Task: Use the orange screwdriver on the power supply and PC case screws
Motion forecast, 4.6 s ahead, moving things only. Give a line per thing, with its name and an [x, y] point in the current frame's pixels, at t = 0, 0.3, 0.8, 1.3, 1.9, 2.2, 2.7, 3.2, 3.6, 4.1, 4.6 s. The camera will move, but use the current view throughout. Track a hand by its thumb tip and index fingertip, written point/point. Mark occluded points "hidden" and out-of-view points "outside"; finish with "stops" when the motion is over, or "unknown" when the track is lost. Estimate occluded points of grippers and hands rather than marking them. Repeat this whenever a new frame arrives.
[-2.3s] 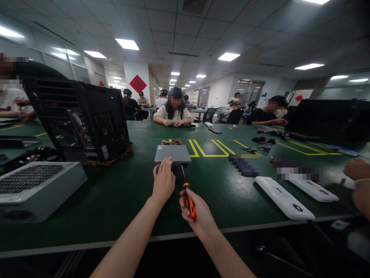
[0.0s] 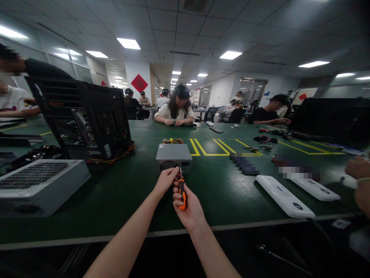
orange and black screwdriver: [182, 193] [180, 194] [185, 190] [183, 185] [182, 184] [184, 183] [188, 185] [188, 181] [190, 185] [190, 188] [192, 166]
left hand: [179, 169]/[182, 175] [183, 171]/[181, 176] [175, 166]/[176, 167] [173, 168]/[176, 159] [172, 168]/[176, 159] [173, 169]/[176, 159] [176, 165]/[176, 158] [177, 164]/[176, 159] [177, 164]/[176, 159] [177, 164]/[176, 159] [161, 156]/[159, 154]
right hand: [183, 183]/[178, 182] [180, 187]/[183, 181] [180, 196]/[177, 185] [183, 199]/[179, 183] [180, 197]/[179, 185] [181, 192]/[182, 182] [183, 188]/[184, 185] [187, 186]/[188, 184] [188, 187]/[189, 188] [190, 180]/[188, 184] [190, 154]/[191, 157]

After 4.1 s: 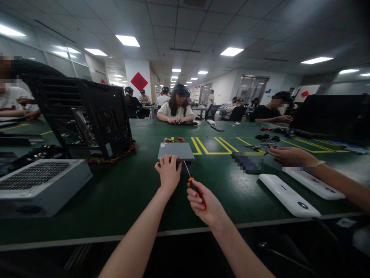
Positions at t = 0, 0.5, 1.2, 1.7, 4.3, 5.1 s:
orange and black screwdriver: [194, 188] [195, 165] [157, 163] [140, 163] [141, 112] [192, 116]
gray power supply with cables: [176, 153] [175, 155] [133, 156] [115, 161] [21, 170] [21, 170]
black PC case: [85, 118] [85, 118] [85, 118] [85, 118] [125, 115] [173, 119]
left hand: [179, 164]/[178, 158] [163, 155]/[161, 153] [111, 171]/[113, 157] [99, 192]/[98, 180] [117, 115]/[115, 118] [128, 152]/[134, 147]
right hand: [193, 180]/[191, 184] [192, 153]/[193, 156] [146, 162]/[151, 161] [126, 169]/[135, 161] [139, 116]/[138, 113] [184, 121]/[186, 117]

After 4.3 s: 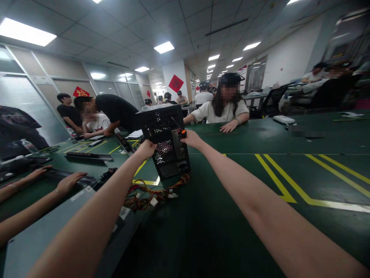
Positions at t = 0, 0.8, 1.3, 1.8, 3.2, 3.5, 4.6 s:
orange and black screwdriver: [184, 134] [289, 147] outside hidden hidden hidden hidden
black PC case: [166, 142] [243, 152] [331, 209] outside stops
multicolored cable bundle: [165, 192] [163, 185] [155, 185] [149, 193] [149, 193] [149, 193] hidden
left hand: [157, 146]/[156, 151] [172, 190]/[179, 180] [174, 187]/[175, 180] outside/[170, 264] [151, 269]/[161, 257] [148, 260]/[156, 252] unknown
right hand: [182, 141]/[180, 136] [270, 160]/[268, 147] outside outside unknown

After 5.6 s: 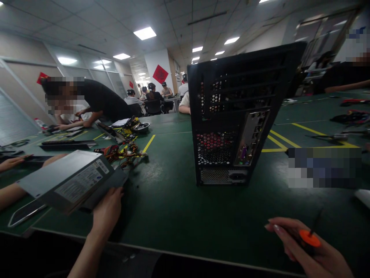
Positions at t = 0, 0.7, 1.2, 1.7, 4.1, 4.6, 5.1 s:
orange and black screwdriver: [309, 240] [308, 239] [309, 230] [260, 180] hidden hidden outside
black PC case: [232, 121] [232, 121] [232, 121] [225, 134] [213, 126] stops
right hand: [277, 236]/[271, 224] [280, 231]/[273, 222] [286, 214]/[276, 202] [252, 169]/[246, 168] unknown

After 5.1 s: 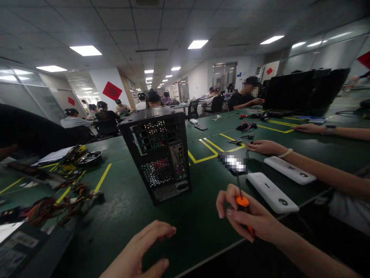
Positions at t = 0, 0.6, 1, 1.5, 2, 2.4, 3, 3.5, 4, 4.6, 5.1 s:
orange and black screwdriver: [243, 207] [216, 227] [217, 225] [194, 235] [193, 238] [193, 239] [197, 235] stops
left hand: [157, 246]/[160, 227] [176, 204]/[181, 200] [177, 202]/[179, 203] [168, 201]/[167, 197] [169, 206]/[169, 195] [169, 210]/[171, 198] [178, 193]/[179, 190] [174, 195]/[175, 190] [174, 194]/[175, 191] [174, 195]/[174, 193] [172, 194]/[177, 193]
right hand: [228, 206]/[231, 206] [212, 221]/[207, 215] [213, 218]/[206, 211] [194, 232]/[189, 232] [192, 235]/[189, 236] [191, 241]/[191, 240] [193, 226]/[192, 225] stops

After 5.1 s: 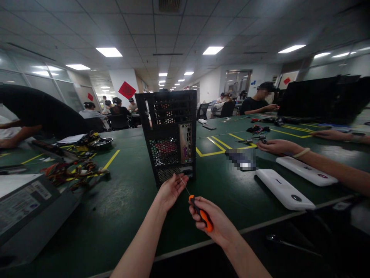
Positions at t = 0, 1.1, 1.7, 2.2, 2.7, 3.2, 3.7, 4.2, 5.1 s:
left hand: [177, 175]/[182, 175] [178, 177]/[181, 170] [177, 175]/[183, 175] [181, 179]/[183, 177] stops
right hand: [195, 201]/[194, 202] [192, 206]/[193, 208] [194, 205]/[192, 205] [197, 200]/[194, 201] [196, 198]/[193, 199] [195, 195]/[193, 197] [194, 194]/[191, 196] stops

